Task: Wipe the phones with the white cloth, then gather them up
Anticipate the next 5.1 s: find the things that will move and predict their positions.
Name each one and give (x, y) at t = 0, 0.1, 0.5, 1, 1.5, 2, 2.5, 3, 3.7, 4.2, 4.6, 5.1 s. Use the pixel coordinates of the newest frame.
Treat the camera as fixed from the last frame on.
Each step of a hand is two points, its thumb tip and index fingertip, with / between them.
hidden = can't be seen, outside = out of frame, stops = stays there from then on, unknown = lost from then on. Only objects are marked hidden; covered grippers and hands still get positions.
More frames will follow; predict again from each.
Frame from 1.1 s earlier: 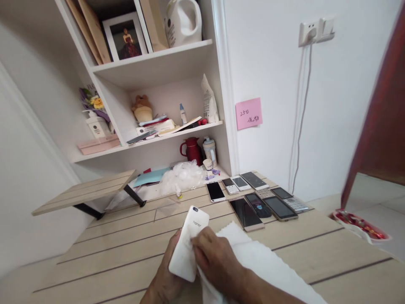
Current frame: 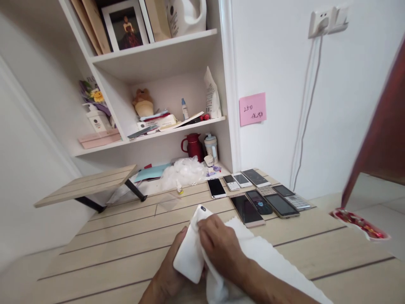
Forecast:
white Honor smartphone: (192, 245) (193, 245) (196, 237) (189, 238) (193, 241) (196, 242) (197, 249) (196, 254) (196, 247) (191, 235) stops
white cleaning cloth: (259, 262) (261, 261) (257, 263) (260, 259) (256, 258) (254, 259) (251, 258) (232, 273) (237, 275) (244, 259) (246, 260) (243, 261)
left hand: (188, 228)/(204, 243) (189, 229)/(204, 241) (188, 230)/(200, 243) (183, 226)/(201, 238) (188, 229)/(202, 232) (189, 230)/(207, 241) (190, 232)/(214, 259) (186, 231)/(214, 252) (190, 235)/(210, 250) (184, 230)/(204, 235) (184, 230)/(201, 229) (181, 228)/(202, 238)
right hand: (206, 231)/(199, 230) (210, 226)/(203, 224) (196, 251)/(187, 251) (213, 226)/(207, 222) (212, 221)/(207, 217) (203, 237)/(196, 236) (212, 223)/(206, 218) (210, 226)/(203, 221) (216, 215)/(214, 212) (197, 257)/(191, 256) (205, 241)/(201, 239) (197, 266)/(188, 267)

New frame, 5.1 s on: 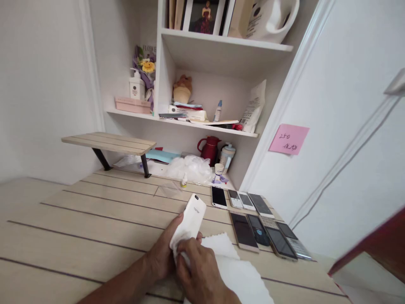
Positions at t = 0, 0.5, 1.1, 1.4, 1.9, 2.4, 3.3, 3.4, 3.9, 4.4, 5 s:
white Honor smartphone: (189, 225) (194, 242) (195, 226) (191, 252) (202, 226) (193, 252) (193, 224) (190, 221) (197, 223) (200, 228) (191, 226)
white cleaning cloth: (234, 272) (219, 278) (234, 270) (215, 282) (234, 271) (219, 280) (238, 270) (235, 269) (239, 273) (223, 276) (237, 276)
left hand: (183, 215)/(201, 233) (194, 229)/(206, 248) (188, 221)/(205, 248) (193, 232)/(202, 266) (190, 222)/(202, 250) (193, 234)/(203, 268) (187, 221)/(201, 228) (184, 216)/(202, 230) (186, 217)/(203, 228) (189, 219)/(200, 231) (192, 220)/(190, 217)
right hand: (187, 255)/(179, 253) (217, 220)/(215, 216) (186, 256)/(179, 251) (213, 227)/(209, 221) (180, 259)/(173, 254) (216, 222)/(212, 216) (197, 236)/(196, 237) (185, 248)/(183, 250) (188, 246)/(183, 250) (217, 218)/(215, 217) (195, 235)/(196, 226)

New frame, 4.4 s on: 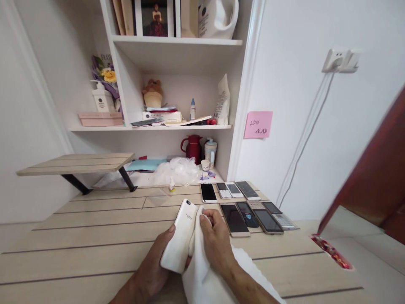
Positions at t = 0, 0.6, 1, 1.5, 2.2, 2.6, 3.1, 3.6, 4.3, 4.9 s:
white Honor smartphone: (180, 236) (167, 236) (178, 230) (193, 236) (196, 233) (206, 220) (221, 217) (216, 221) (208, 228) (208, 228)
white cleaning cloth: (218, 274) (229, 271) (235, 272) (241, 271) (255, 271) (258, 269) (260, 268) (260, 272) (242, 269) (242, 269)
left hand: (176, 228)/(189, 236) (180, 227)/(179, 224) (173, 221)/(187, 219) (180, 233)/(191, 236) (186, 228)/(176, 214) (204, 224)/(193, 204) (215, 222)/(204, 206) unknown
right hand: (204, 218)/(203, 217) (184, 242)/(185, 233) (195, 231)/(194, 225) (191, 244)/(184, 232) (194, 274)/(191, 263) (200, 282)/(195, 270) (196, 275)/(199, 283) (194, 276)/(200, 283) (203, 223)/(202, 202) (196, 235)/(191, 203)

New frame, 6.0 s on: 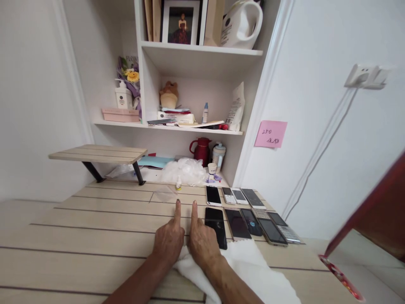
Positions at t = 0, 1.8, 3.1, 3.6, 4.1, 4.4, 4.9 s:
white Honor smartphone: (216, 227) (221, 222) (208, 221) (209, 222) (214, 208) (213, 208) (203, 209)
rose-gold smartphone: (238, 224) (238, 224) (221, 216) (205, 217) (200, 226) (202, 227) (203, 228)
black phone with blue emblem: (252, 222) (252, 222) (252, 222) (252, 222) (251, 211) (245, 210) (209, 213)
left hand: (176, 229)/(176, 204) (200, 216)/(199, 217) (199, 217)/(199, 218) (203, 216)/(204, 217) (201, 219)/(200, 218) (202, 220)/(201, 218) (198, 218)/(201, 216)
right hand: (199, 234)/(193, 204) (211, 220)/(212, 209) (224, 225)/(224, 209) (208, 225)/(217, 201) (241, 214)/(240, 207) (242, 219)/(240, 213) (222, 220)/(221, 206)

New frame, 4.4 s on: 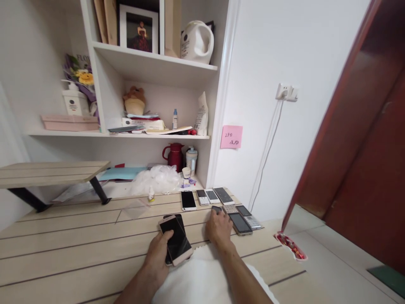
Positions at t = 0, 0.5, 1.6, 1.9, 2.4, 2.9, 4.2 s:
white Honor smartphone: (177, 221) (169, 224) (177, 222) (178, 223) (175, 224) (175, 221) hidden
rose-gold smartphone: (177, 240) (177, 241) (181, 246) (182, 247) (179, 248) (183, 253) hidden
black phone with blue emblem: (217, 211) (184, 222) (174, 242) (173, 241) (173, 242) (168, 254) hidden
gold keypad phone: (239, 220) (239, 220) (230, 212) (228, 213) (187, 215) (172, 239) (152, 232)
silver keypad phone: (249, 217) (249, 217) (249, 217) (249, 217) (249, 217) (249, 217) (171, 229)
left hand: (176, 233)/(175, 230) (172, 230)/(175, 228) (173, 226)/(177, 229) (171, 224)/(175, 228) (165, 222)/(175, 226) (171, 226)/(175, 229) (168, 226)/(172, 227)
right hand: (215, 221)/(213, 215) (196, 226)/(195, 212) (232, 222)/(230, 218) (225, 224)/(227, 219) (193, 223)/(198, 210) (208, 215)/(210, 203) (165, 243)/(168, 222)

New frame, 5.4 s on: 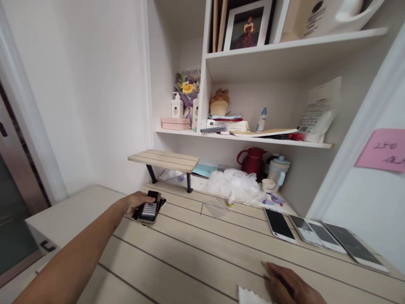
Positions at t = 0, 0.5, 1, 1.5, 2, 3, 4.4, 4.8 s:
black phone with blue emblem: hidden (143, 216) (139, 211) (146, 207) (153, 206) stops
gold keypad phone: hidden (149, 219) (165, 201) (169, 200) (166, 205) (166, 209) stops
silver keypad phone: hidden (157, 208) (169, 213) (175, 210) (181, 209) (177, 214) stops
white smartphone with black screen: (280, 225) (280, 225) (280, 225) (280, 225) (280, 225) (278, 216) (236, 240) (243, 246)

